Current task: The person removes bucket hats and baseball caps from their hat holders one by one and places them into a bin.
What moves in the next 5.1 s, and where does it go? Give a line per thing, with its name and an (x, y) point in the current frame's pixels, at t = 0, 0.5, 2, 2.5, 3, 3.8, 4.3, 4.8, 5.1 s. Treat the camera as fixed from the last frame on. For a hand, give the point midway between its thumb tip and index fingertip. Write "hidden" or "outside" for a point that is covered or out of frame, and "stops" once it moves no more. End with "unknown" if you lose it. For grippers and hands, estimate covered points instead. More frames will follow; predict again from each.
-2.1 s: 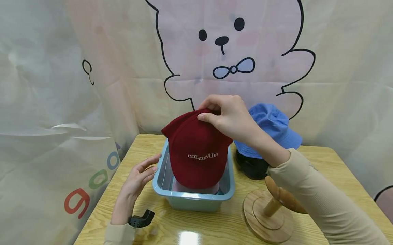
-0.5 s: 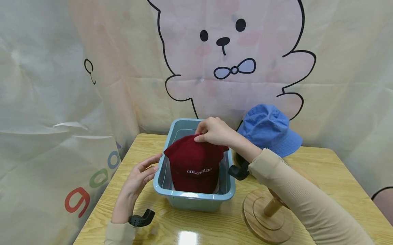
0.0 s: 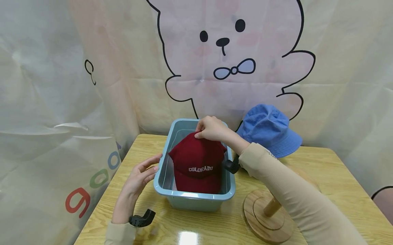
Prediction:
right hand: (198, 136) (196, 134) (195, 146) (194, 156) (195, 160) (195, 155) (197, 146) (203, 137) (207, 130)

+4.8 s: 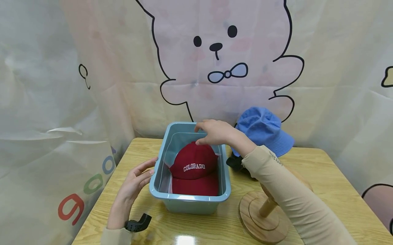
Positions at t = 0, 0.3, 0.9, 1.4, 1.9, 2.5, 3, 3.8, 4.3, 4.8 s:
right hand: (198, 139) (202, 132) (219, 118) (235, 114) (248, 114) (253, 118) (256, 118) (259, 118) (261, 116) (264, 115)

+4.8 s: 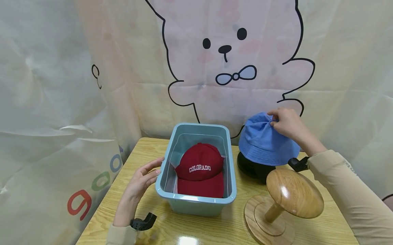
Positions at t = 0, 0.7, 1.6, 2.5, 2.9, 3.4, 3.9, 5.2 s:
blue bucket hat: (268, 140) (266, 134) (260, 128) (237, 134) (221, 144) (201, 154) (197, 159) (198, 167)
right hand: (273, 118) (280, 111) (275, 104) (252, 106) (230, 116) (205, 126) (199, 133) (200, 151)

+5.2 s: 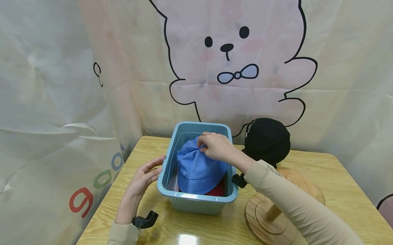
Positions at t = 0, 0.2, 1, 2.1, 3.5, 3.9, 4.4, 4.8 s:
right hand: (202, 150) (201, 150) (201, 154) (202, 157) (217, 133) (225, 128) (239, 127) (251, 125)

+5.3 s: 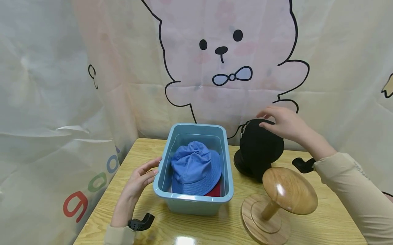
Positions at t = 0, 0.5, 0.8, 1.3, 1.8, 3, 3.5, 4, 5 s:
black baseball cap with R logo: (261, 146) (261, 146) (261, 146) (261, 146) (260, 142) (256, 144) (255, 141) (258, 136) (264, 131)
right hand: (263, 122) (274, 128) (277, 131) (276, 133) (278, 135) (279, 129) (282, 122) (286, 114) (297, 103)

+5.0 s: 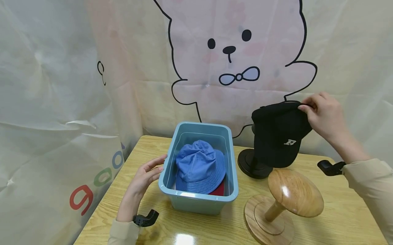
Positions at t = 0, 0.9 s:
black baseball cap with R logo: (280, 133) (273, 128)
right hand: (306, 105) (298, 97)

